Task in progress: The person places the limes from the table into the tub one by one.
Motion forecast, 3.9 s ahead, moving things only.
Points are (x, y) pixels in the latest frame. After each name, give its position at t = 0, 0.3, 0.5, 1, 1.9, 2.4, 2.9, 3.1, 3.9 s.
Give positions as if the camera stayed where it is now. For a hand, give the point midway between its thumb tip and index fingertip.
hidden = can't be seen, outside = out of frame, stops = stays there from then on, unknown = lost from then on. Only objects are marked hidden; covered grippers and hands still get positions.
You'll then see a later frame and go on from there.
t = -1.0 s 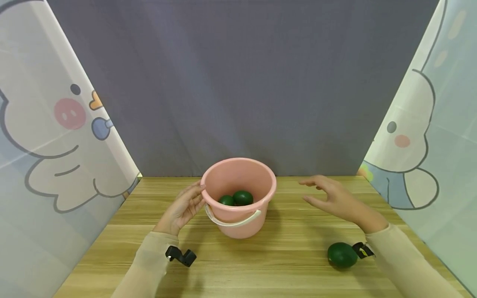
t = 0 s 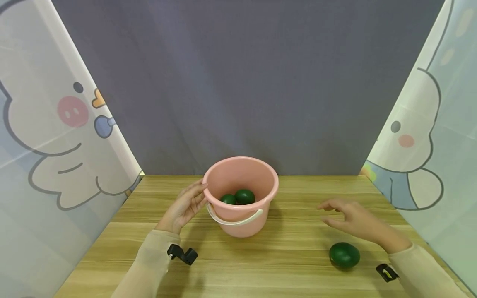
dark green lime: (344, 255) (344, 255) (344, 255) (344, 255) (344, 255) (343, 255) (342, 253) (342, 249) (338, 235)
right hand: (323, 218) (325, 225) (327, 229) (332, 242) (337, 254) (337, 259) (336, 257) (336, 254) (332, 241)

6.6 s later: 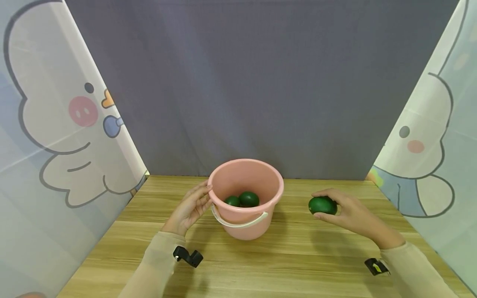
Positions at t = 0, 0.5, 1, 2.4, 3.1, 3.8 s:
dark green lime: (323, 206) (314, 200) (308, 194) (288, 182) (278, 179) (271, 180)
right hand: (317, 211) (309, 204) (302, 199) (282, 187) (272, 184) (265, 183)

